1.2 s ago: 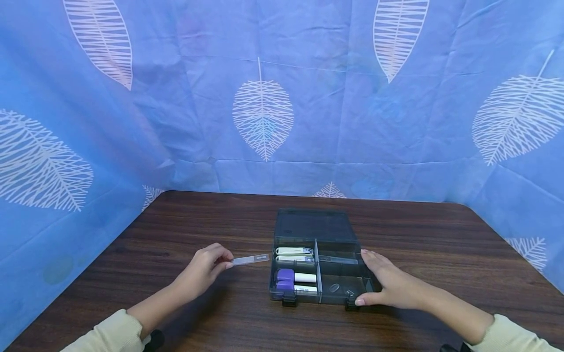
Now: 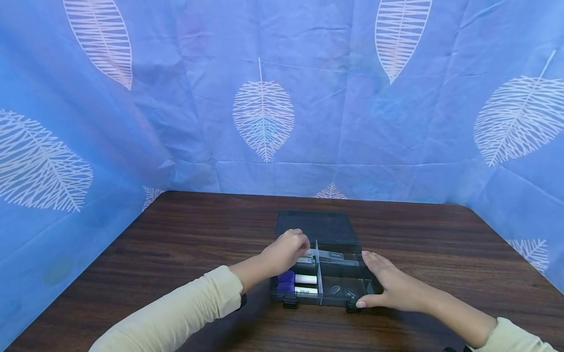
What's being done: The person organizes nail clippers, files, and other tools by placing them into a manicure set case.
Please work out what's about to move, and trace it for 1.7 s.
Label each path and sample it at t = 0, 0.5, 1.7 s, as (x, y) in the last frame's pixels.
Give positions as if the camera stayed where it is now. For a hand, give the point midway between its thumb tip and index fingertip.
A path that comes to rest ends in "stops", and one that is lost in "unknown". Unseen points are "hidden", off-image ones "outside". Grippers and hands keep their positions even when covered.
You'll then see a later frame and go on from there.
translucent glass nail file: (324, 254) (334, 260) (340, 262)
left hand: (315, 252) (329, 257) (339, 257)

